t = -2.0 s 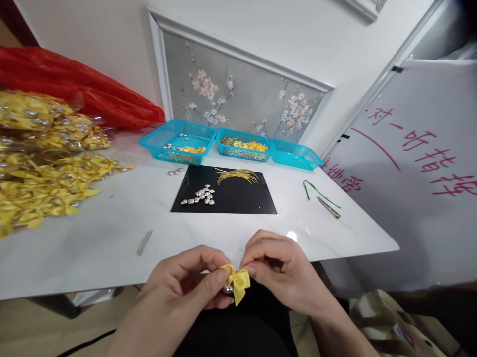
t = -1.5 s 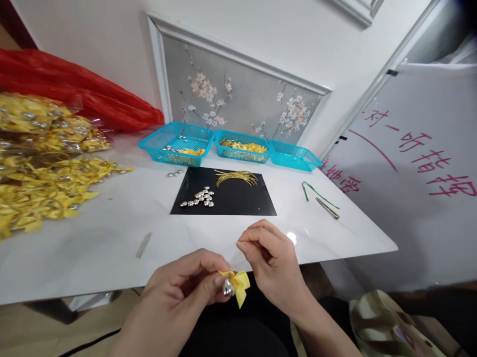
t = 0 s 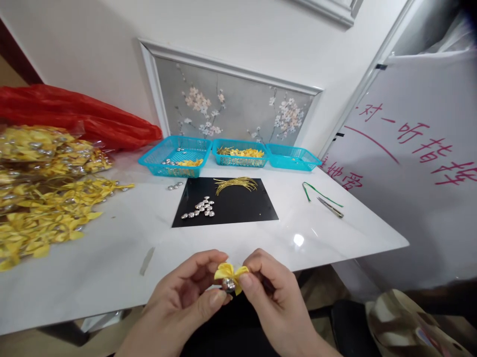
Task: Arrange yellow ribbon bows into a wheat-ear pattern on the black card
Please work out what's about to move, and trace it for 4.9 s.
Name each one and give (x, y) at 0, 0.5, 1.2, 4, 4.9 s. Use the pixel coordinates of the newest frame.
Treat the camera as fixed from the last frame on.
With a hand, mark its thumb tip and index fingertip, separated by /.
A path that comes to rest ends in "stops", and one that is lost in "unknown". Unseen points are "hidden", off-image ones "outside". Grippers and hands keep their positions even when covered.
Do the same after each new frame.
yellow ribbon bow with silver bead: (230, 278) (229, 299) (232, 266) (226, 238) (226, 238)
thin gold cord: hidden hidden hidden (241, 184) (235, 243)
left hand: (226, 281)/(223, 258) (226, 284)/(231, 253) (230, 263)/(231, 259) (218, 221)/(216, 216) (223, 231)/(227, 227)
right hand: (240, 274)/(242, 294) (234, 283)/(229, 288) (242, 261)/(243, 273) (245, 184)/(247, 194) (252, 234)/(237, 230)

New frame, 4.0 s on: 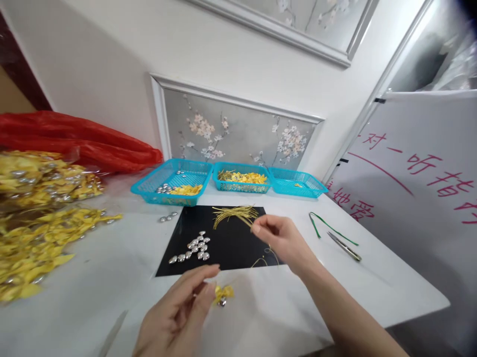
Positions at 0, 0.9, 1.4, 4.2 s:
thin gold cord: (248, 223) (240, 329) outside outside
left hand: (219, 281)/(217, 269) (224, 311)/(230, 291) outside outside
right hand: (252, 224)/(255, 235) (264, 313)/(244, 308) (268, 347)/(241, 334) outside

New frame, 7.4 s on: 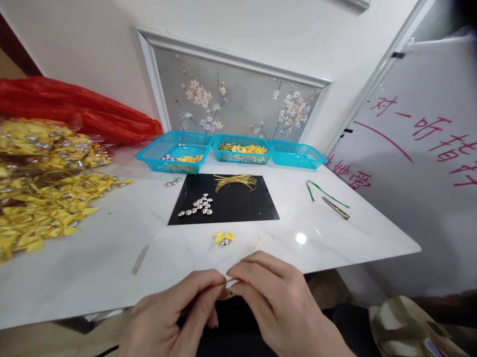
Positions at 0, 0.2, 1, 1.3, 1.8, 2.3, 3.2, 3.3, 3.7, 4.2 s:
yellow ribbon bow with silver bead: (224, 238) (224, 238) (224, 238) (224, 236) (222, 245) (226, 259) (216, 269) (218, 270) (219, 275) (208, 272)
thin gold cord: (230, 293) (230, 293) (222, 260) (219, 259) (222, 265) (231, 280) (221, 292) (220, 293) (215, 299) (212, 298)
right hand: (241, 278)/(225, 290) (241, 277)/(227, 292) (240, 233)/(234, 235) (238, 236)/(231, 239) (242, 248)/(232, 246) (259, 258)/(244, 253) (227, 274)/(222, 283) (227, 272)/(221, 282) (229, 261)/(215, 263) (223, 270)/(208, 280)

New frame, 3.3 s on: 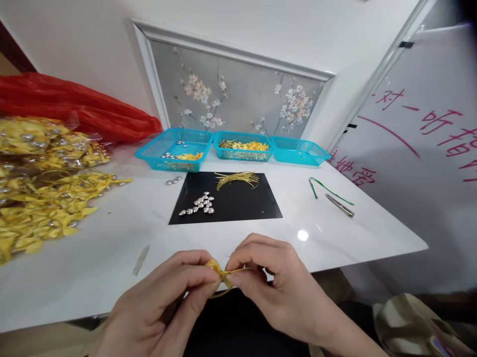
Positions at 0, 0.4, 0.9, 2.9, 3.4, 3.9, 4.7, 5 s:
yellow ribbon bow with silver bead: (221, 274) (222, 278) (211, 276) (208, 260) (206, 259) (197, 260) (199, 254) (201, 255)
thin gold cord: (224, 296) (219, 302) (215, 301) hidden (206, 289) stops
right hand: (231, 274)/(225, 285) (233, 263)/(218, 265) (226, 273)/(211, 283) (229, 267)/(223, 284) (219, 275)/(216, 264) (211, 269)/(204, 288) (236, 259)/(210, 267) (232, 264)/(210, 261)

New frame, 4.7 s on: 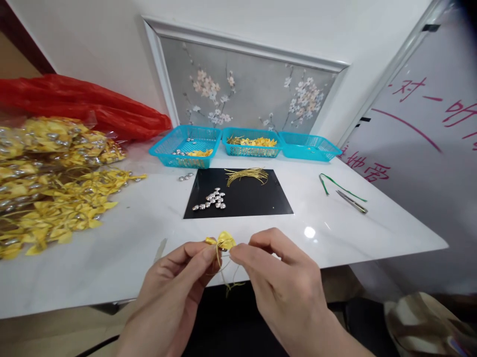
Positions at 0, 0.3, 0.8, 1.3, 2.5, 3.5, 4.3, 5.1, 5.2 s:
yellow ribbon bow with silver bead: (223, 242) (223, 243) (223, 244) (226, 250) (226, 265) (225, 275) (226, 279) stops
thin gold cord: (225, 278) (226, 278) (228, 281) (228, 284) (223, 299) (226, 302) (220, 311) stops
left hand: (217, 246)/(213, 264) (221, 246)/(215, 256) (219, 248)/(214, 257) (222, 254)/(216, 271) (220, 271)/(215, 288) (225, 281)/(220, 301) (225, 284)/(227, 299) (221, 281)/(223, 293) (222, 281)/(223, 293)
right hand: (254, 249)/(229, 256) (250, 253)/(228, 251) (251, 252)/(231, 253) (254, 254)/(230, 258) (259, 265)/(232, 269) (253, 260)/(228, 281) (255, 267)/(224, 289) (254, 268)/(221, 287) (251, 270)/(223, 291)

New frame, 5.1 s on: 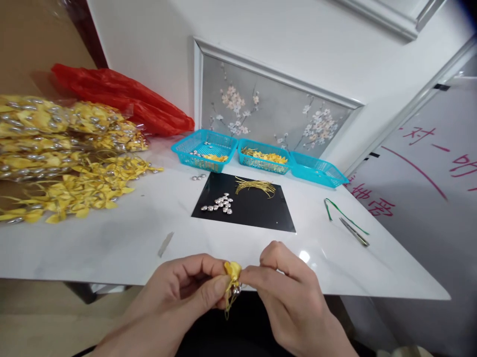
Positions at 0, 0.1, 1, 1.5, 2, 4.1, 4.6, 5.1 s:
yellow ribbon bow with silver bead: (233, 275) (234, 277) (225, 256) (220, 247) (243, 272) (252, 271) (243, 248) (242, 249)
thin gold cord: (228, 301) (228, 305) (211, 308) (209, 305) (218, 305) (240, 302) (244, 271) (245, 282)
left hand: (231, 278)/(229, 290) (231, 278)/(229, 291) (219, 256)/(214, 267) (216, 258)/(217, 264) (235, 269)/(226, 274) (242, 271)/(238, 281) (232, 257)/(237, 261) (226, 259)/(233, 260)
right hand: (262, 272)/(232, 283) (259, 274)/(232, 287) (255, 256)/(239, 246) (238, 269)/(215, 270) (165, 228)/(168, 268) (258, 140)/(232, 151) (252, 263)/(242, 260) (248, 270)/(260, 287)

